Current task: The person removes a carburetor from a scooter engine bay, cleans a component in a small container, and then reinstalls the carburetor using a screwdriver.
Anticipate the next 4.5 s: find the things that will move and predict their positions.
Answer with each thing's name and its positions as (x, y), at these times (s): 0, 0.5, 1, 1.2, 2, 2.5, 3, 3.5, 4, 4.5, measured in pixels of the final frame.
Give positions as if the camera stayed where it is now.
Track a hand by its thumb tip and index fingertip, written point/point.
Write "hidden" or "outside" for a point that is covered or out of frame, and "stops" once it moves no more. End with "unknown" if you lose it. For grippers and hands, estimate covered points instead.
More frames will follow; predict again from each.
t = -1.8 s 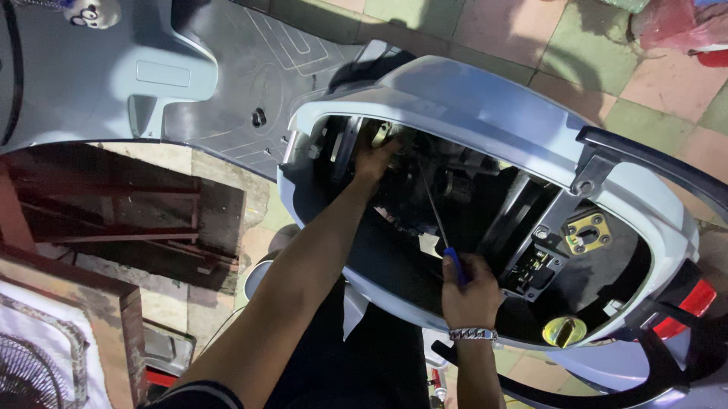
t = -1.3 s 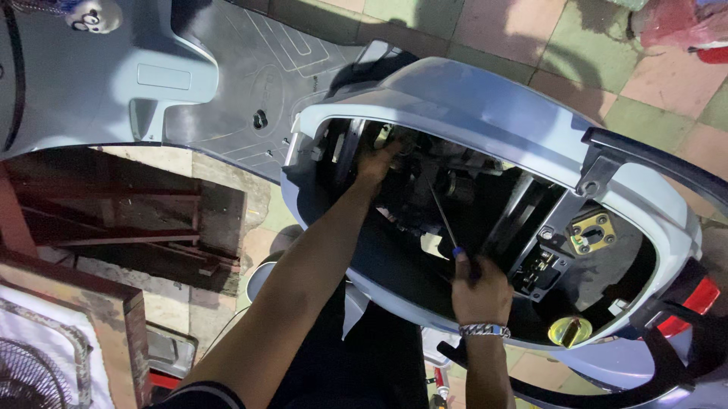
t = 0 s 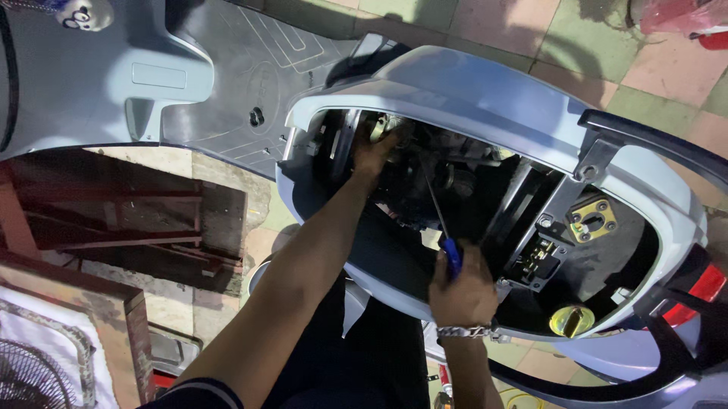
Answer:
blue-handled screwdriver: (441, 223) (440, 222) (435, 222) (437, 226) (445, 228) (394, 247) (197, 238) (232, 112) (209, 102) (209, 102)
left hand: (399, 136)/(373, 120) (408, 143)/(381, 121) (400, 146)/(373, 122) (402, 144)/(378, 118) (402, 144)/(383, 121) (389, 156)/(383, 150) (214, 245)/(219, 228) (243, 137)/(232, 134) (243, 151)/(232, 132) (330, 168)/(331, 154)
right hand: (444, 254)/(463, 245) (442, 247)/(450, 252) (430, 247)/(438, 251) (436, 253)/(443, 257) (455, 245)/(443, 251) (396, 281)/(395, 273) (226, 255)/(237, 239) (374, 138)/(390, 128) (377, 106)/(386, 104) (352, 105)/(364, 98)

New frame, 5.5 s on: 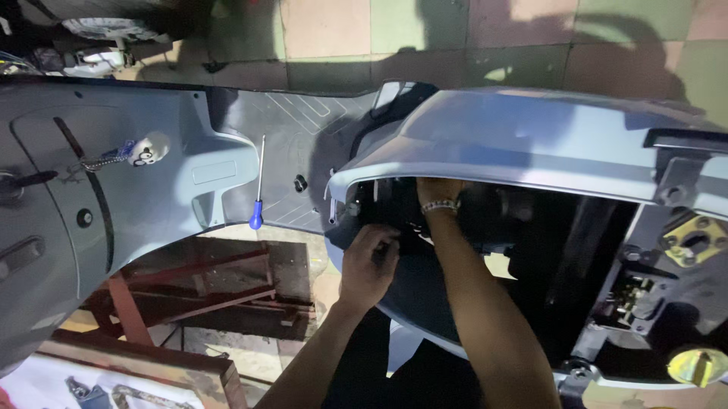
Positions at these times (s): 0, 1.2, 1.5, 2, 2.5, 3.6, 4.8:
metal carburetor: hidden (400, 219) (399, 217) (427, 210) (442, 211) (455, 221) (452, 214)
left hand: (395, 245)/(395, 233) (372, 204)/(388, 197) (368, 201)/(388, 187) (405, 202)/(419, 199) (417, 205)/(425, 188) (438, 227)/(436, 193) (451, 217)/(436, 191)
right hand: (417, 159)/(435, 149) (462, 170)/(465, 152) (470, 211)/(477, 200) (473, 241)/(480, 227) (477, 244)/(479, 231) (479, 244)/(481, 238) (474, 217)/(468, 217)

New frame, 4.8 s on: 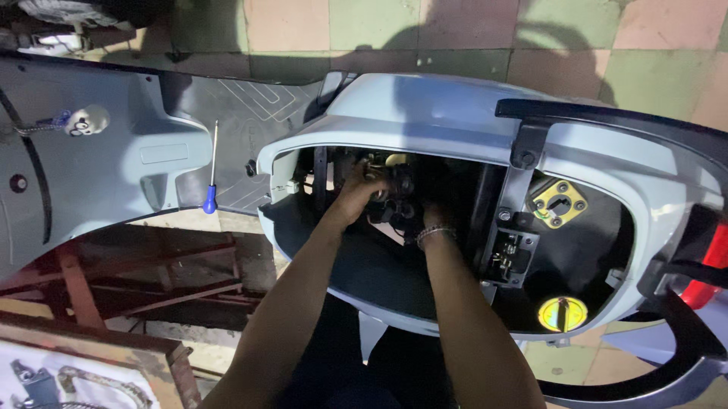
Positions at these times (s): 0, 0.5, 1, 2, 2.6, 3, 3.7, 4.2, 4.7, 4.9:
metal carburetor: (394, 184) (398, 182) (402, 181) (419, 171) (418, 175) (419, 173) (413, 176) (420, 172) (425, 180) (426, 184)
left hand: (390, 185)/(382, 164) (395, 174)/(386, 152) (389, 165)/(386, 147) (410, 152)/(407, 141) (417, 158)/(416, 150) (415, 156)/(414, 147) (413, 163)/(408, 155) (434, 180)/(416, 155) (440, 185)/(416, 158) (436, 199)/(426, 159)
right hand: (425, 195)/(421, 197) (442, 211)/(442, 215) (441, 206)/(425, 202) (406, 199)/(411, 195) (415, 202)/(430, 199) (438, 204)/(441, 204) (414, 210)/(417, 207) (459, 199)/(448, 187) (449, 193)/(443, 184) (457, 197)/(444, 184)

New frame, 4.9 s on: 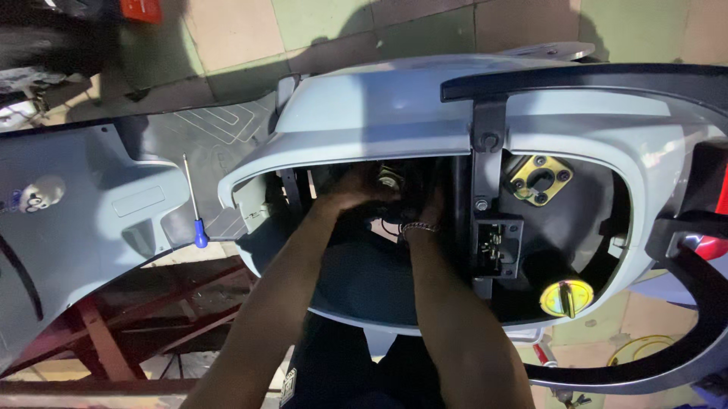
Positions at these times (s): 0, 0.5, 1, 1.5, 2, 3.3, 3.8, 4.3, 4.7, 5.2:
metal carburetor: (389, 181) (391, 176) (394, 184) hidden hidden (413, 174) (409, 176) (406, 178) (404, 179) (403, 169)
left hand: (399, 196)/(386, 152) (401, 185)/(382, 149) (403, 196)/(391, 161) (401, 196)/(391, 176) (397, 170)/(392, 162) (442, 138)/(426, 126) (439, 141)/(427, 126) (442, 150)/(433, 132) (434, 165)/(429, 146) (433, 173)/(430, 152)
right hand: (435, 181)/(420, 170) (437, 177)/(421, 166) (437, 171)/(420, 163) (440, 154)/(420, 152) (441, 155)/(427, 153) (417, 161)/(424, 153) (410, 168)/(417, 161) (415, 182)/(414, 177) (433, 175)/(421, 167) (426, 164)/(416, 159)

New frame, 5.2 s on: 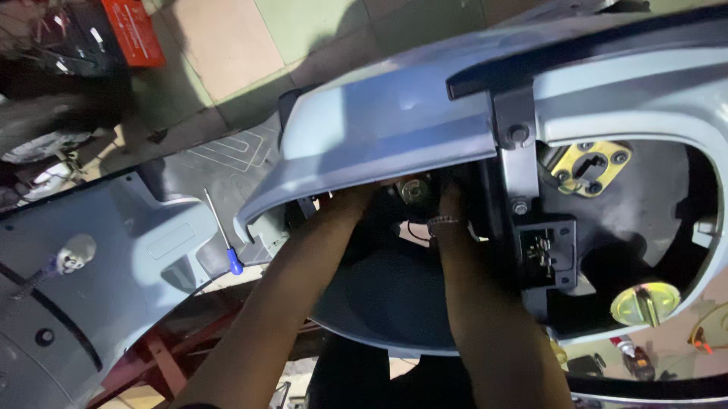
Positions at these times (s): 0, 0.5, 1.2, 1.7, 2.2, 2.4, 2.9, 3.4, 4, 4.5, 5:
blue-handled screwdriver: (223, 233) (223, 233) (223, 233) (221, 222) (174, 318) (257, 354) (380, 307) (379, 294) (382, 293) (396, 282) (406, 282)
metal carburetor: (414, 191) (401, 194) (381, 213) stops
left hand: (448, 191)/(442, 168) (445, 196)/(442, 173) (271, 307)/(267, 296) (241, 247)/(221, 246) (243, 343)/(239, 328) (270, 400)/(265, 369) (385, 202)/(384, 203) (392, 213)/(398, 207) (394, 208)/(402, 202) (407, 218)/(416, 219) (416, 225)/(418, 234)
right hand: (443, 169)/(432, 165) (436, 171)/(428, 173) (323, 270)/(319, 262) (215, 328)/(219, 312) (226, 372)/(218, 330) (312, 407)/(317, 365) (402, 341)/(412, 309) (398, 325)/(404, 296) (402, 324)/(400, 292) (403, 293)/(410, 273) (410, 301)/(431, 280)

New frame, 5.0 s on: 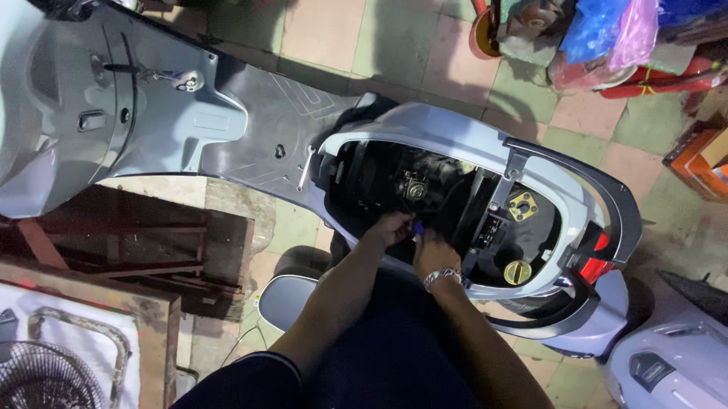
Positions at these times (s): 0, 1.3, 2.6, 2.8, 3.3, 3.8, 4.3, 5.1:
right hand: (417, 236)/(427, 234) (420, 230)/(432, 225) (414, 231)/(427, 224) (411, 236)/(423, 234) (411, 240)/(415, 237) (411, 243)/(419, 232) (407, 247)/(413, 245) (404, 239)/(404, 245)

